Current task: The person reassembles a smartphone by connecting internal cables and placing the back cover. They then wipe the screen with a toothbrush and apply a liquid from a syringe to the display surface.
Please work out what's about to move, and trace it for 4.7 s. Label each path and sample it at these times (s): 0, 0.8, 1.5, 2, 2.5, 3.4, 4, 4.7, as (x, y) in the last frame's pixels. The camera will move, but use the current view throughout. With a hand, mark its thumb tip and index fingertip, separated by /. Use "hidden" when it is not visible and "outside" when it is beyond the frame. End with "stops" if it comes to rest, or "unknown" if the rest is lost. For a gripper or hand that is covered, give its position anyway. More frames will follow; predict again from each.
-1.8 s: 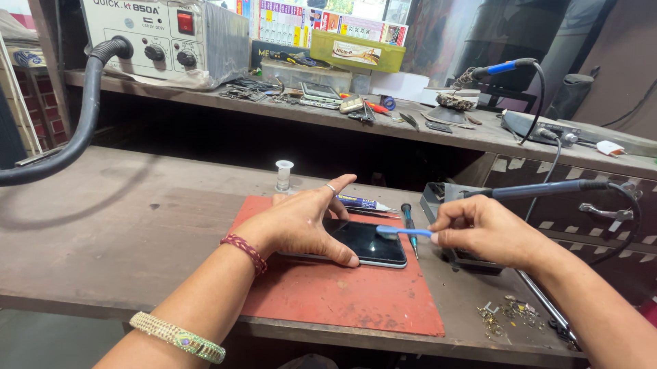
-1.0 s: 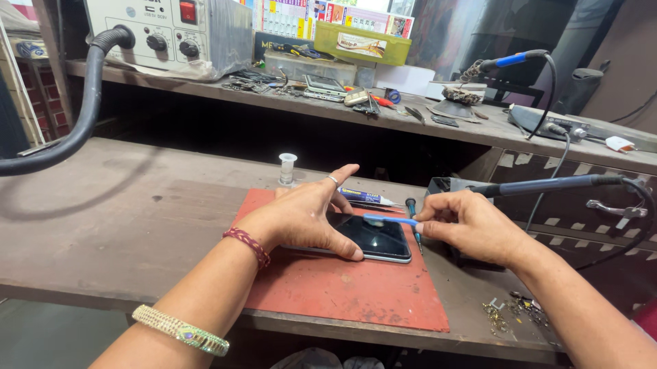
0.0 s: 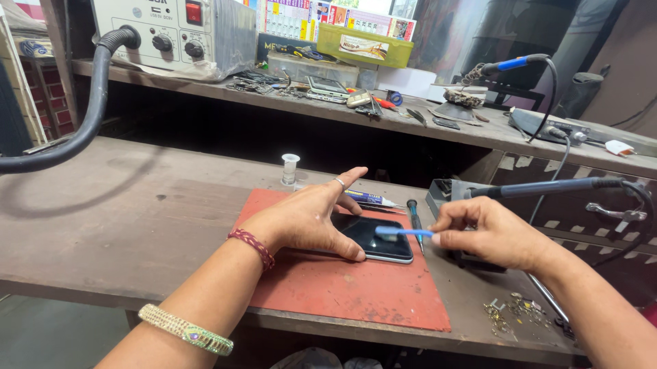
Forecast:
blue toothbrush: (425, 233) (438, 231) (422, 249) (385, 246) (341, 235) (353, 209) (393, 217) (435, 223)
left hand: (358, 261)/(362, 163) (363, 262)/(370, 168) (347, 264)/(364, 174) (287, 272)/(316, 176) (277, 265)/(299, 176) (300, 257)/(300, 173) (296, 257)/(304, 175) (370, 266)/(384, 179)
right hand: (434, 241)/(437, 245) (443, 237)/(448, 243) (434, 260)/(441, 257) (392, 257)/(392, 245) (348, 248)/(350, 233) (357, 214)/(360, 209) (397, 224)/(407, 226) (439, 228)/(451, 231)

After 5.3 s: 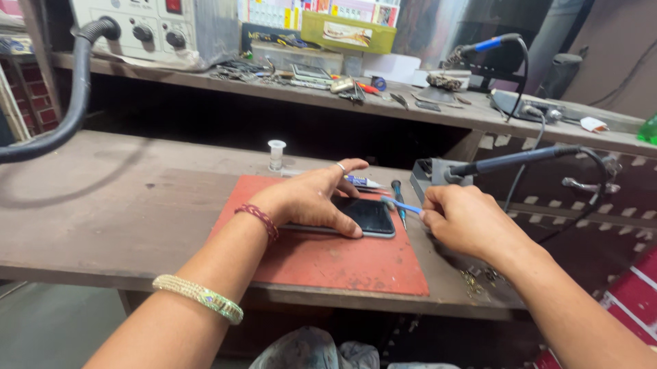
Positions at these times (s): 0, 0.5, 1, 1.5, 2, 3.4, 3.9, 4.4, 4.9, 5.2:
blue toothbrush: (420, 211) (419, 222) (439, 242) (424, 213) (422, 213) (417, 213) (408, 210) (420, 200) (416, 194) (420, 199)
left hand: (353, 237)/(364, 161) (350, 237)/(363, 163) (347, 237)/(360, 164) (350, 236)/(361, 162) (354, 232)/(361, 162) (348, 229)/(359, 162) (347, 230)/(358, 162) (346, 235)/(360, 166) (302, 237)/(321, 167) (281, 234)/(302, 163)
right hand: (425, 216)/(438, 220) (426, 224)/(430, 226) (445, 245)/(457, 243) (422, 220)/(430, 214) (421, 220)/(406, 212) (416, 216)/(420, 219) (406, 213)/(406, 212) (410, 203)/(412, 197) (417, 204)/(413, 187) (416, 206)/(414, 191)

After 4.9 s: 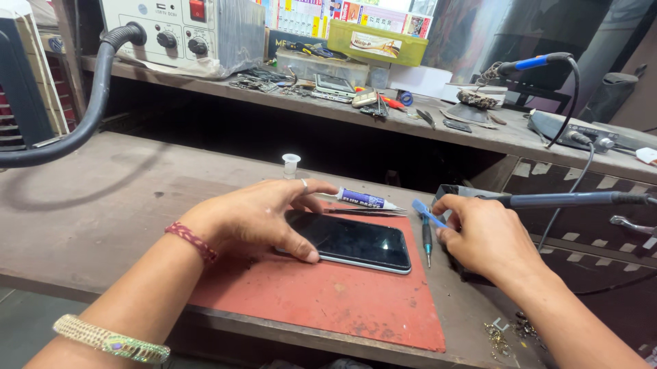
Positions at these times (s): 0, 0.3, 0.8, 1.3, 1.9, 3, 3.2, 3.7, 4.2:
blue toothbrush: (441, 224) (447, 230) (440, 251) (440, 251) hidden hidden hidden hidden hidden
left hand: (314, 265)/(340, 189) (292, 260)/(320, 183) (283, 259)/(305, 178) (274, 263)/(306, 182) (272, 265)/(307, 180) (269, 268)/(309, 184) (271, 267)/(307, 184) stops
right hand: (442, 235)/(439, 215) (442, 237)/(439, 220) (394, 273)/(401, 227) (393, 286)/(394, 232) (401, 287)/(394, 235) (396, 292)/(387, 235) (397, 291)/(389, 235) (396, 290)/(390, 233) (389, 290)/(380, 231)

